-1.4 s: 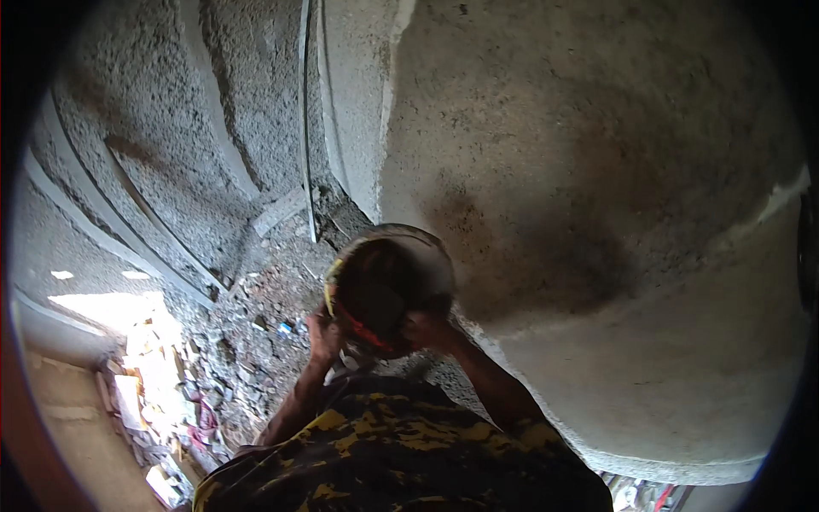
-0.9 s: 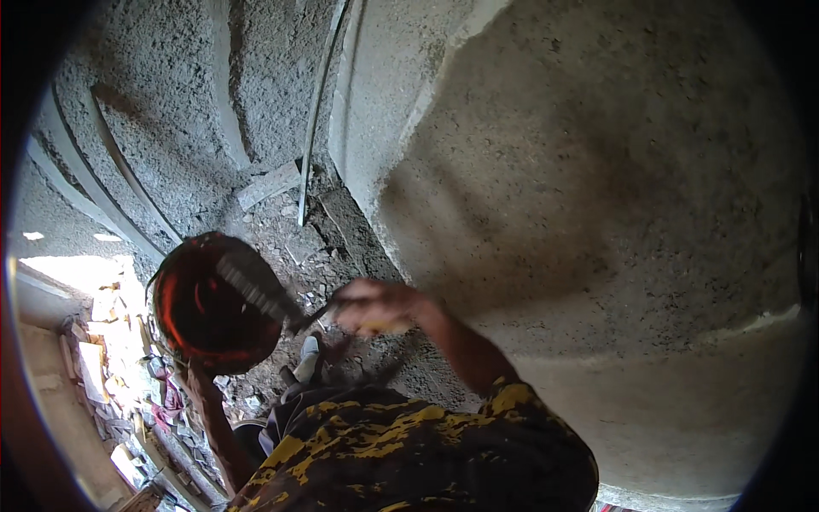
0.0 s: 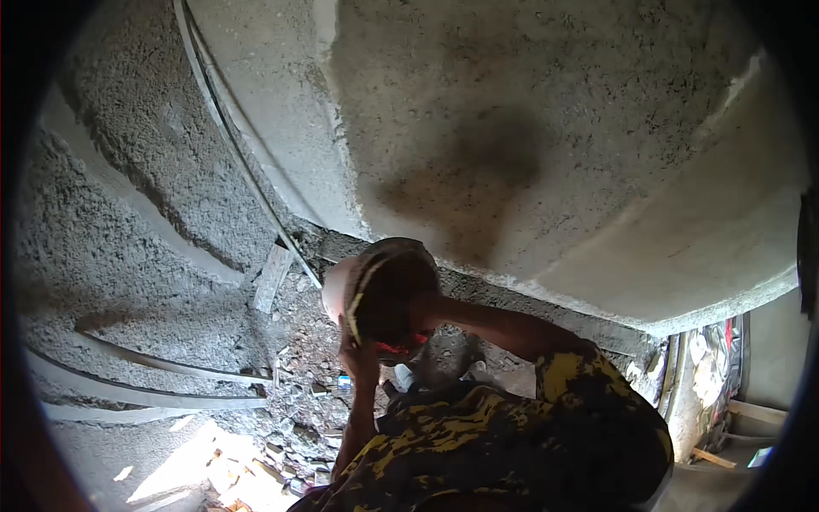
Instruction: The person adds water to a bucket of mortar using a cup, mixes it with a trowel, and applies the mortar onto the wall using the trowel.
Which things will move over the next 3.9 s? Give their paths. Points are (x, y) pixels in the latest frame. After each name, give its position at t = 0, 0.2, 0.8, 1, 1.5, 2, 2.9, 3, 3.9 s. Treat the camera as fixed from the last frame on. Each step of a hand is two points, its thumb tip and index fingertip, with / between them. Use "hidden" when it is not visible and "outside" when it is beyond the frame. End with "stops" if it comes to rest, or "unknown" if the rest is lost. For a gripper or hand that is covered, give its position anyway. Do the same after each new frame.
red mortar-stained bucket: (381, 298) (358, 312) (336, 404) (399, 370) (578, 354) (569, 375) (554, 375) (554, 375) hidden
wooden-handled trowel: (394, 320) (367, 316) (762, 264) (682, 333) (571, 375) (577, 383) (541, 375) (541, 375) hidden
left hand: (360, 332)/(350, 318) (333, 358)/(323, 344) (320, 438)/(319, 435) (356, 400)/(355, 398) (524, 355)/(525, 347) (545, 378)/(545, 371) (408, 402)/(394, 392) (394, 402)/(381, 395) (331, 366)/(329, 364)
right hand: (414, 318)/(416, 316) (401, 332)/(404, 327) (765, 246)/(764, 229) (654, 333)/(655, 329) (581, 389)/(580, 386) (494, 454)/(494, 456) (510, 401)/(508, 406) (514, 384)/(512, 389) (440, 302)/(442, 306)

